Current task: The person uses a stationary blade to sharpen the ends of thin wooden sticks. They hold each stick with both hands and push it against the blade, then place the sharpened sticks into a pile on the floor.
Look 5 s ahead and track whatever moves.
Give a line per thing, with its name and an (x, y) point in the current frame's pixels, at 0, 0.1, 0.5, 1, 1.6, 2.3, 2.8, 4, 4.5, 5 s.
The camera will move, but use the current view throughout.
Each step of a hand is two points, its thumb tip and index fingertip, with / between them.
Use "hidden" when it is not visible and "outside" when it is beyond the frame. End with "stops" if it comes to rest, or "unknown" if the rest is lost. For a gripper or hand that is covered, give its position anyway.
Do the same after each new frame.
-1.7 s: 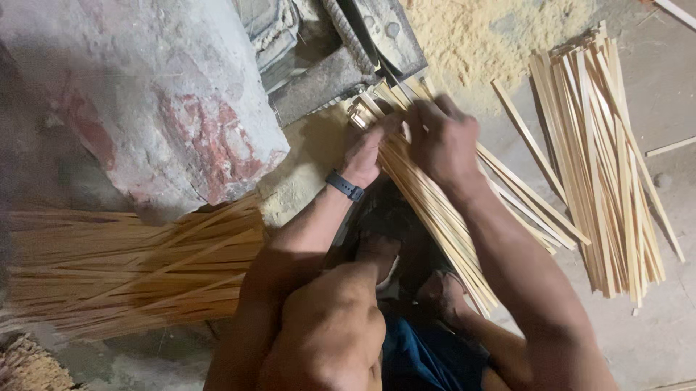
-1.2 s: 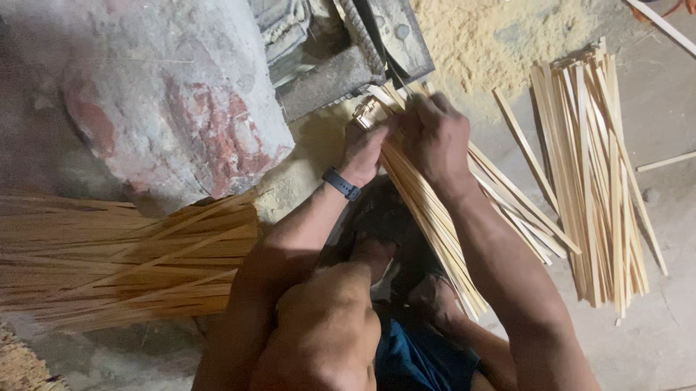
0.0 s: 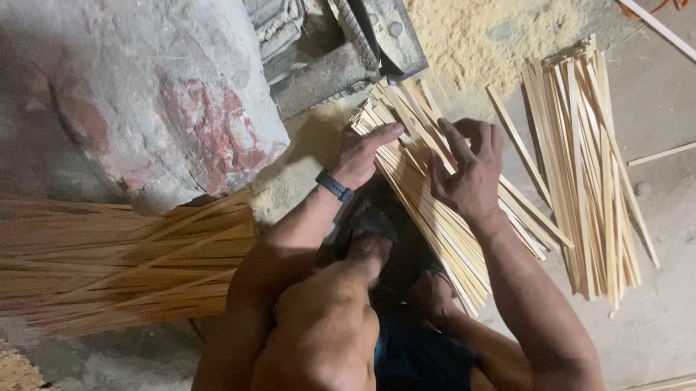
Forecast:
left hand: (399, 128)/(401, 118) (401, 128)/(411, 122) (391, 124)/(402, 121) (398, 124)/(399, 113) (390, 127)/(395, 125) (383, 145)/(389, 131) (382, 130)/(396, 121) (398, 132)/(398, 127) (366, 108)/(403, 116) (378, 121)/(389, 109)
right hand: (438, 145)/(435, 127) (433, 148)/(429, 136) (431, 124)/(429, 118) (438, 155)/(444, 138) (421, 133)/(424, 127) (417, 118)/(416, 123) (408, 111)/(409, 117) (434, 160)/(433, 141) (429, 151)/(430, 148) (417, 117)/(419, 121)

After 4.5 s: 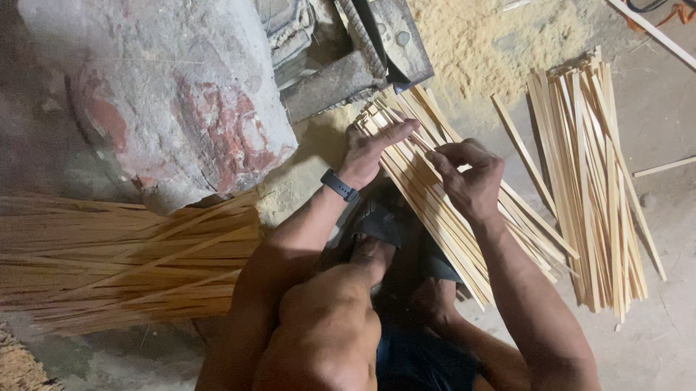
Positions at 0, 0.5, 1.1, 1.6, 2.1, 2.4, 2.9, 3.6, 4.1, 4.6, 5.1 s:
left hand: (376, 113)/(411, 121) (387, 125)/(399, 114) (399, 126)/(406, 118) (382, 131)/(387, 124) (399, 128)/(401, 115) (399, 128)/(400, 125) (387, 127)/(400, 119) (391, 128)/(397, 124) (396, 133)/(403, 134) (410, 129)/(405, 137) (394, 130)/(402, 123)
right hand: (435, 156)/(436, 152) (424, 123)/(426, 127) (439, 153)/(448, 136) (410, 111)/(406, 110) (433, 154)/(432, 148) (432, 145)/(431, 140) (421, 117)/(419, 114) (416, 125)/(414, 122) (415, 126)/(419, 132) (432, 161)/(432, 152) (423, 127)/(420, 127)

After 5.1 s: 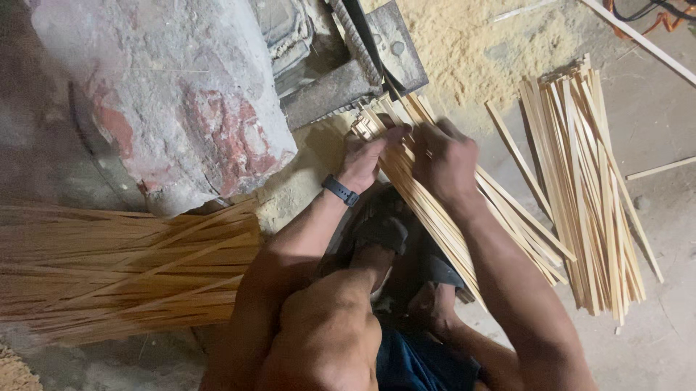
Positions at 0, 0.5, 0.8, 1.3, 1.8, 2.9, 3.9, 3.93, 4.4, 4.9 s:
right hand: (419, 132)/(416, 132) (413, 128)/(410, 124) (436, 149)/(434, 135) (405, 115)/(401, 120) (428, 164)/(426, 155) (427, 154)/(428, 146) (417, 135)/(413, 124) (415, 133)/(412, 123) (438, 164)/(435, 149) (420, 131)/(420, 128)

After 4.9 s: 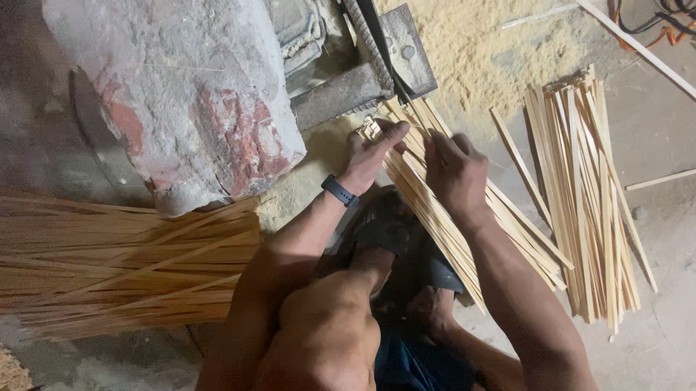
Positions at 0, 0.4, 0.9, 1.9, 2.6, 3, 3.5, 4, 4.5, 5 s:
left hand: (399, 134)/(404, 137) (395, 145)/(401, 141) (403, 140)/(402, 135) (396, 150)/(401, 136) (395, 144)/(401, 137) (407, 143)/(414, 136) (391, 137)/(407, 129) (392, 140)/(402, 131) (412, 143)/(417, 136) (391, 140)/(401, 130)
right hand: (426, 138)/(427, 135) (430, 134)/(430, 134) (441, 160)/(440, 155) (415, 136)/(423, 143) (422, 135)/(421, 136) (438, 171)/(440, 157) (424, 128)/(420, 131) (429, 139)/(422, 132) (436, 167)/(437, 158) (426, 134)/(424, 137)

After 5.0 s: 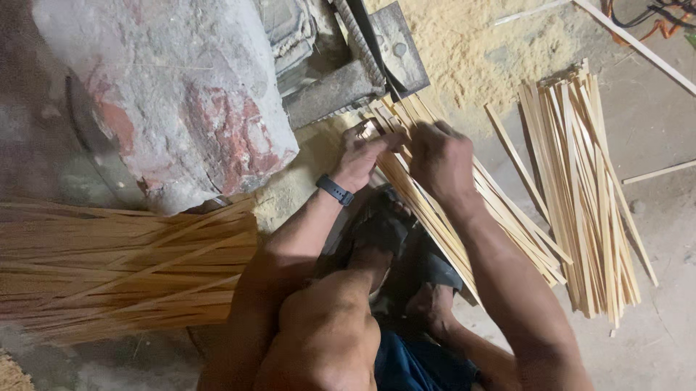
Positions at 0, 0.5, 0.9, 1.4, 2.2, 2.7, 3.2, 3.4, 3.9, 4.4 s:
pale flat wooden stick: hidden hidden hidden hidden hidden hidden (477, 189) (493, 153) stops
left hand: (385, 140)/(395, 129) (390, 137)/(402, 129) (399, 136)/(399, 131) (382, 148)/(385, 130) (385, 143)/(382, 121) (389, 145)/(395, 128) (392, 146)/(399, 138) (387, 152)/(394, 140) (390, 133)/(393, 128) (395, 138)/(397, 130)
right hand: (418, 132)/(416, 134) (424, 136)/(422, 132) (432, 147)/(430, 135) (407, 116)/(407, 121) (413, 132)/(410, 123) (412, 124)/(413, 133) (460, 161)/(476, 137) (440, 150)/(440, 146) (444, 162)/(443, 153) (435, 148)/(429, 140)

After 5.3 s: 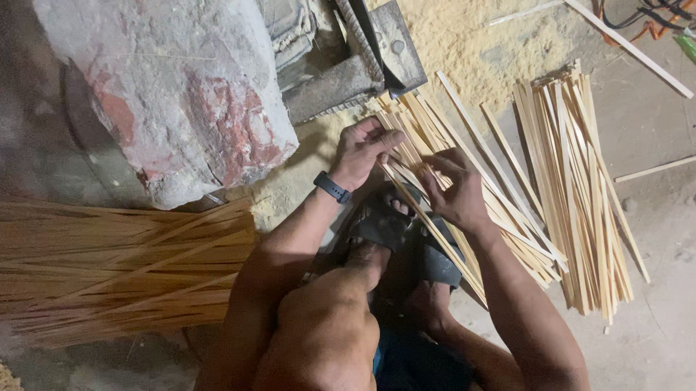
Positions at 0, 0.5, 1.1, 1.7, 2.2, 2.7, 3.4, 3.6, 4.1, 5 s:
bundle of thin wooden sticks: (424, 213) (417, 206) (420, 204) (424, 202) (428, 211) (424, 194) (432, 202) (430, 201) (416, 182) hidden
thin wooden stick: hidden hidden hidden hidden hidden hidden hidden (436, 193) (435, 176) (441, 164)
left hand: (400, 137)/(398, 134) (391, 131)/(391, 128) (387, 123)/(395, 114) (393, 129)/(388, 115) (392, 161)/(383, 139) (393, 133)/(394, 115) (395, 144)/(397, 136) (401, 143)/(403, 131) (388, 134)/(394, 127) (390, 149)/(389, 147)
right hand: (422, 176)/(420, 163) (403, 112)/(401, 109) (422, 131)/(417, 129) (421, 151)/(419, 149) (433, 146)/(426, 136) (420, 158)/(422, 159) (444, 167)/(460, 149) (419, 170)/(418, 163) (405, 119)/(402, 111) (427, 154)/(428, 153)

